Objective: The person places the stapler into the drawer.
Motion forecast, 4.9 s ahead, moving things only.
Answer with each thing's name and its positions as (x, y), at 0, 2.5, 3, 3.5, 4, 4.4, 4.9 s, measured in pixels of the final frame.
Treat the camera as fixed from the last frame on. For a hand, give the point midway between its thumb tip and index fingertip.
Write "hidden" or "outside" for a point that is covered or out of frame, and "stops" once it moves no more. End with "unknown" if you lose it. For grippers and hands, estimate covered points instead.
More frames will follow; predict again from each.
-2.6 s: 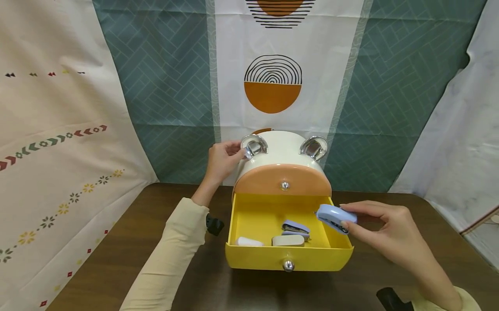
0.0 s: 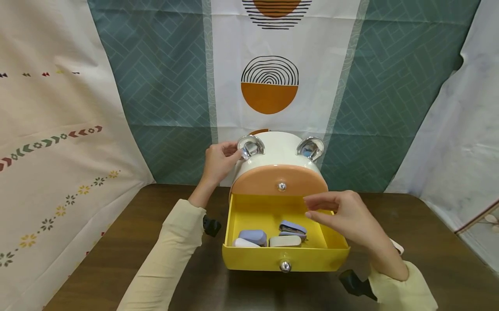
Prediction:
white and pink mini stapler: (398, 247) (384, 245) (384, 236) (373, 221) (336, 221) (318, 231) (311, 240)
right hand: (305, 209) (388, 246) (389, 232) (383, 218) (342, 218) (319, 228) (313, 244)

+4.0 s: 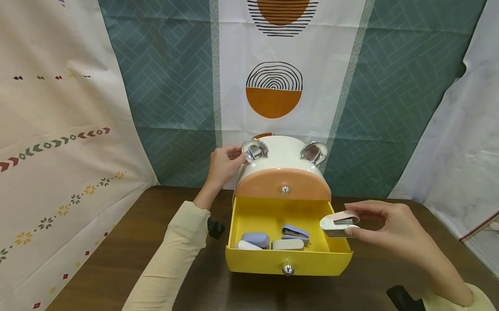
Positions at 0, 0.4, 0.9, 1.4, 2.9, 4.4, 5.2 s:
white and pink mini stapler: (339, 224) (322, 233) (314, 242) (313, 245) (320, 242) stops
right hand: (345, 220) (322, 230) (316, 246) (312, 247) (294, 278) (284, 277) (288, 274)

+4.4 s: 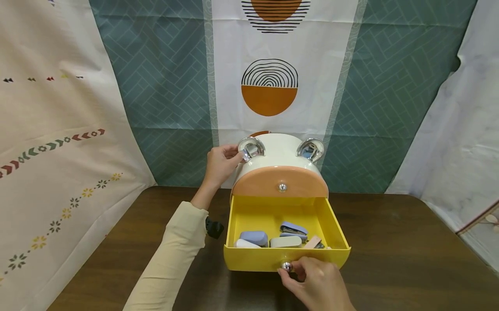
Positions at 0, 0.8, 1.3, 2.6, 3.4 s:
yellow drawer with silver knob: (285, 236) (286, 234) (285, 229) (280, 213) hidden
right hand: (282, 275) (285, 272) (285, 261) (280, 226) unknown

